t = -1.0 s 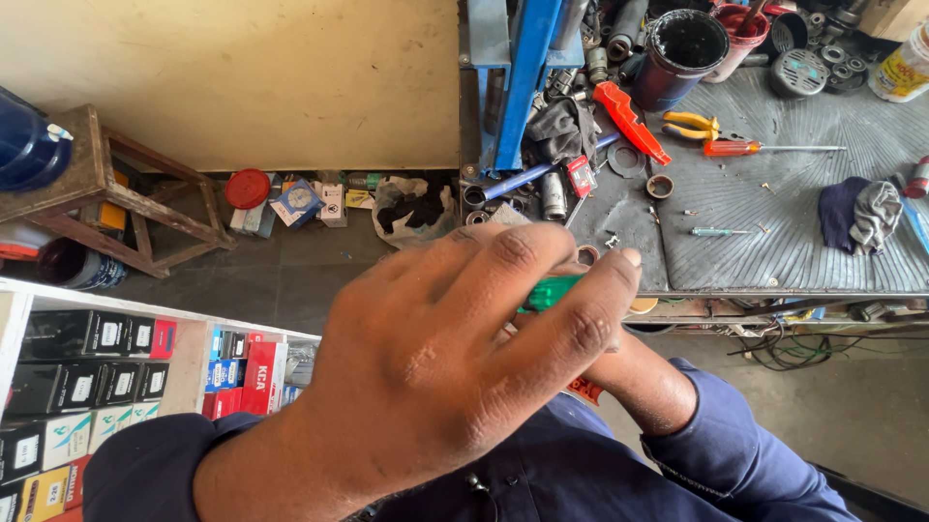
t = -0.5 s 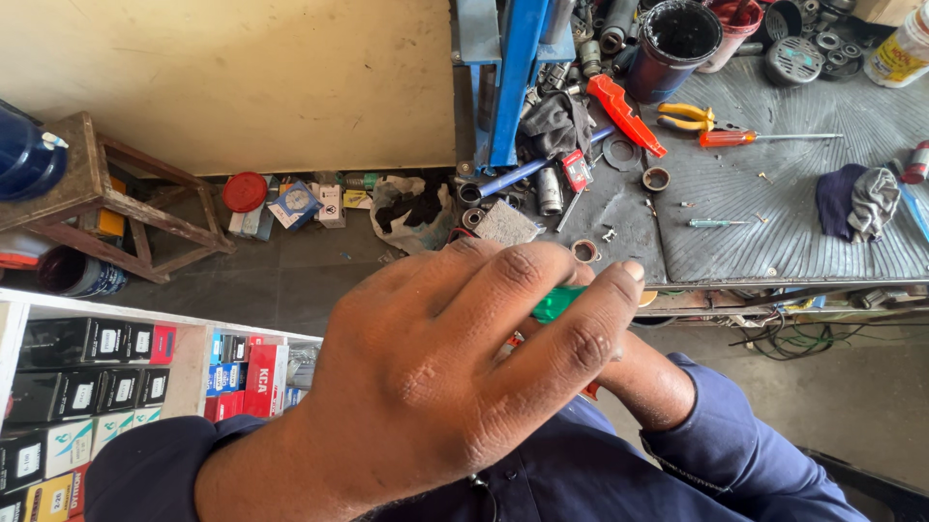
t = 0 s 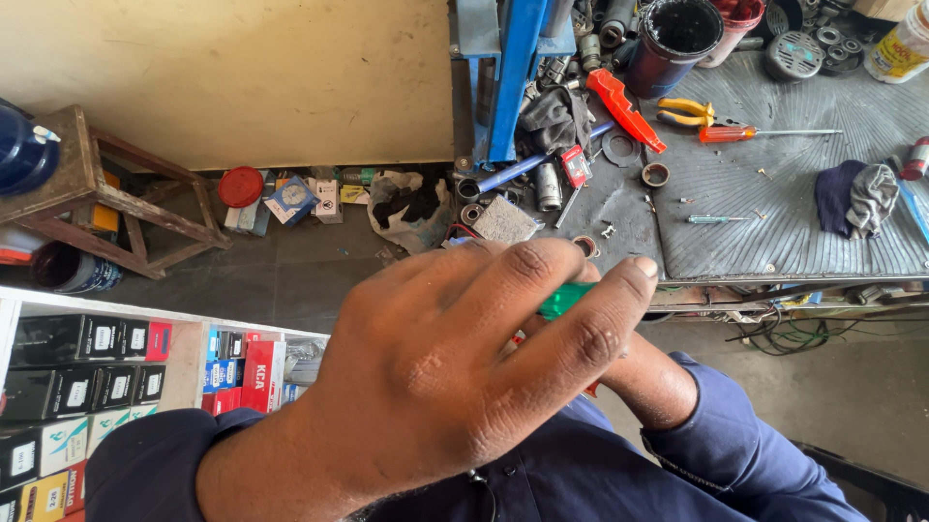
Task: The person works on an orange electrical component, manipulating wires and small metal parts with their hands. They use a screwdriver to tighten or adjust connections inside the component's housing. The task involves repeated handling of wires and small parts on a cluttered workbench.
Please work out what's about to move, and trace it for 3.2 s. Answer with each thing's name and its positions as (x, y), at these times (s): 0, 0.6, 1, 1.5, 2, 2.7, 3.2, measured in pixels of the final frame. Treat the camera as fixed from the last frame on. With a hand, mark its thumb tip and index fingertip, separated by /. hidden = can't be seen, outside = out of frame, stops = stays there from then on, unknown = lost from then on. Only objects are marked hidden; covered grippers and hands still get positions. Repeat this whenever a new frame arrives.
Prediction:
green-handled screwdriver: (563, 300) (581, 301) (518, 297) (516, 303) (515, 309) hidden hidden
orange electrical housing with wires: (517, 339) (526, 341) (492, 320) (453, 264) (481, 293) (538, 351) (456, 280)
left hand: (596, 338)/(648, 264) (597, 323)/(668, 263) (594, 330)/(601, 266) (556, 334)/(577, 273) (596, 429)/(584, 336) (522, 339)/(562, 291) (558, 359)/(565, 279)
right hand: (561, 371)/(555, 337) (555, 368)/(547, 328) (495, 336)/(487, 297) (483, 310)/(475, 277) (503, 318)/(526, 282) (520, 311)/(520, 243) (483, 311)/(516, 273)

